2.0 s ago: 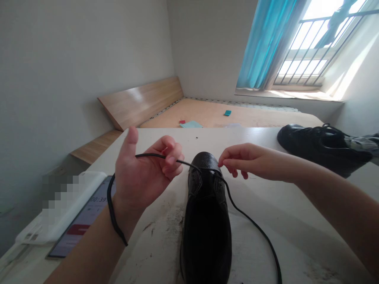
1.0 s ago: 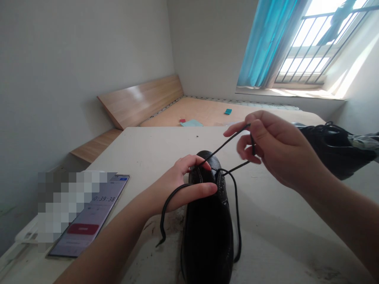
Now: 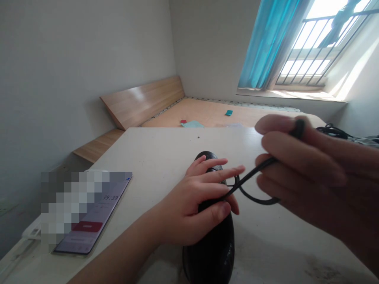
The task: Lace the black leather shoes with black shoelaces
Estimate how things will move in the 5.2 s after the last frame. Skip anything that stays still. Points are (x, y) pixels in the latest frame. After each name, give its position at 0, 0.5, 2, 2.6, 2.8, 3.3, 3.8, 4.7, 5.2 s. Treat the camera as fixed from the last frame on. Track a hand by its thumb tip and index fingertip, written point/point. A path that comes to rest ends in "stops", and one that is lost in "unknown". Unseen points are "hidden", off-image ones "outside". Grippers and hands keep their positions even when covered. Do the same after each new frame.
black leather shoe: (210, 225) (209, 218) (209, 221) (208, 219) (208, 219) (208, 218) (206, 219) (209, 219) (210, 220)
black shoelace: (266, 164) (225, 156) (236, 176) (250, 142) (252, 140) (226, 164) (223, 163) (266, 126) (243, 174)
left hand: (230, 205)/(236, 219) (207, 163)/(211, 188) (207, 163)/(200, 183) (207, 166)/(212, 174) (204, 156)/(206, 168) (198, 155)/(202, 160) (206, 165)/(209, 169) (208, 192)/(207, 185) (209, 178)/(209, 174)
right hand: (280, 118)/(285, 145) (232, 156)/(245, 162) (222, 160)/(237, 184) (246, 136)/(268, 134) (246, 138)/(268, 135) (223, 171)/(238, 170) (225, 172)/(234, 168) (265, 124)/(275, 123) (241, 169)/(243, 163)

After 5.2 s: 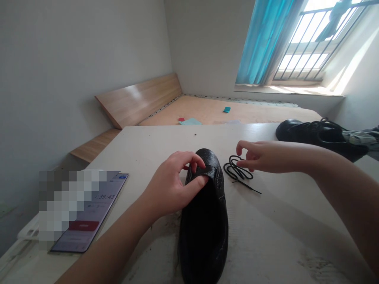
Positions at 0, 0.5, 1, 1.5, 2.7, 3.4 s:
black leather shoe: (204, 215) (199, 219) (200, 221) (202, 222) (202, 225) (200, 227)
left hand: (203, 175)/(203, 170) (204, 169)/(201, 168) (188, 182)/(197, 161) unknown
right hand: (236, 165)/(238, 159) (215, 229)/(210, 238) (207, 219)/(198, 216) (208, 224)/(196, 213) (222, 233)/(193, 217) (217, 227)/(204, 231)

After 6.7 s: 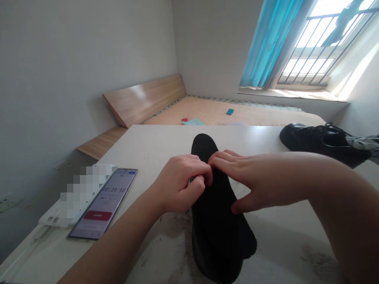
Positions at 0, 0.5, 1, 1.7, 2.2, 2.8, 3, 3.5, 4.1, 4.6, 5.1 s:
black leather shoe: (212, 233) (212, 233) (212, 233) (212, 231) (213, 228) (211, 232) (212, 229) (213, 229) (214, 229) (200, 198) (142, 141)
black shoelace: (246, 168) (246, 168) (246, 168) (249, 186) (219, 146) (198, 201) (210, 196) (210, 196) (210, 196) (197, 171) hidden
black insole: (220, 197) (218, 196) (220, 196) (218, 196) (217, 198) (213, 180) (216, 190) (217, 191) (217, 192) (198, 162) (146, 119)
left hand: (202, 178)/(206, 190) (204, 183)/(216, 183) (210, 189)/(215, 187) (204, 163)/(210, 162) (196, 155)/(202, 161) (196, 162)/(203, 167) (196, 163)/(203, 166) (196, 163)/(203, 167) (191, 157)/(201, 159) (182, 149)/(193, 150) (207, 172)/(218, 175)
right hand: (232, 209)/(215, 182) (225, 185)/(207, 158) unknown

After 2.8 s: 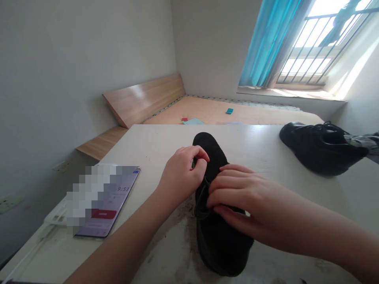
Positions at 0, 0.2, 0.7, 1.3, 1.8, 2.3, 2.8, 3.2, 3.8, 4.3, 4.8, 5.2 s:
black leather shoe: (217, 227) (217, 225) (218, 224) (219, 224) (204, 195) (145, 140) (133, 137) (136, 136) stops
black shoelace: (204, 197) (216, 192) (216, 192) (216, 192) (203, 168) hidden hidden hidden hidden hidden hidden hidden
black insole: (216, 177) (219, 188) (220, 188) (221, 189) (201, 161) (148, 119) (135, 116) (137, 113) stops
black leather shoe: (321, 148) (321, 148) (321, 148) (321, 148) (321, 148) (321, 148) (321, 148) (321, 148) (326, 149) (270, 152) (223, 207) (223, 207)
black shoelace: (328, 127) (328, 127) (328, 127) (328, 127) (328, 127) (328, 127) (328, 127) (328, 127) (347, 129) (295, 129) (244, 161) hidden
left hand: (200, 160)/(207, 165) (200, 160)/(207, 164) (200, 161)/(207, 165) (195, 155)/(205, 157) (186, 147)/(198, 148) (213, 169)/(223, 172) (216, 174)/(224, 175) (219, 176)/(227, 178) (217, 178)/(230, 182) (210, 169)/(220, 170) (216, 167)/(222, 165) (207, 166)/(212, 172)
right hand: (220, 202)/(210, 211) (232, 201)/(225, 202) (235, 170)/(223, 171) (240, 280)/(253, 194) (207, 229)/(212, 185) (145, 157)/(152, 135) (138, 149)/(145, 128) (216, 155)/(216, 140) (327, 151)/(338, 152) (266, 167)/(271, 163) outside/(229, 249) (229, 154)/(233, 168)

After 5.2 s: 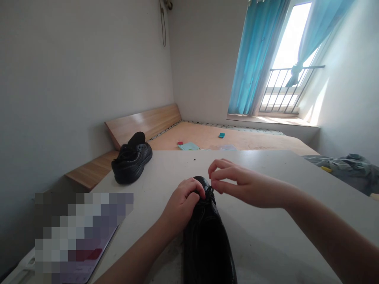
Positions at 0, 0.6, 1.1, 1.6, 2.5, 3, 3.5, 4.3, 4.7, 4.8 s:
black shoelace: (210, 192) (212, 186) (199, 193) (198, 199) (202, 199) (205, 198) (189, 204) (202, 201) (202, 197) (200, 197)
left hand: (196, 194)/(201, 200) (204, 203)/(204, 203) (170, 172)/(181, 168) (200, 205)/(206, 204) (200, 210)/(200, 209) (163, 161)/(164, 181) (206, 217)/(205, 212) (205, 200)/(202, 206) (207, 198)/(206, 199) (208, 198)/(207, 200)
right hand: (211, 184)/(216, 196) (224, 136)/(230, 153) (208, 175)/(216, 182) (217, 206)/(216, 209) (209, 204)/(211, 206) (224, 137)/(236, 149) (216, 243)/(192, 228) (209, 198)/(216, 205) (200, 194)/(213, 201) (199, 191)/(210, 200)

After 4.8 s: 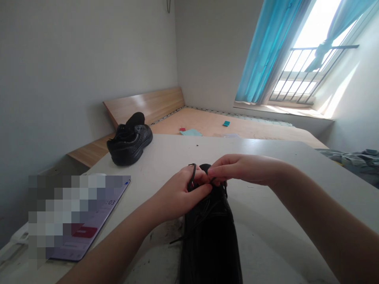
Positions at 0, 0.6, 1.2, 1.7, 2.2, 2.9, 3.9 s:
black shoelace: (211, 186) (213, 173) (199, 186) (219, 176) (224, 183) (214, 184) (223, 166)
left hand: (213, 186)/(211, 187) (214, 183)/(208, 194) (187, 155)/(186, 166) (208, 191)/(210, 176) (207, 171)/(215, 184) (202, 182)/(207, 184) (205, 166)/(197, 185)
right hand: (204, 177)/(214, 188) (225, 147)/(237, 168) (212, 196)/(216, 197) (238, 133)/(253, 162) (248, 128)/(259, 144) (216, 184)/(226, 185) (236, 139)/(241, 145)

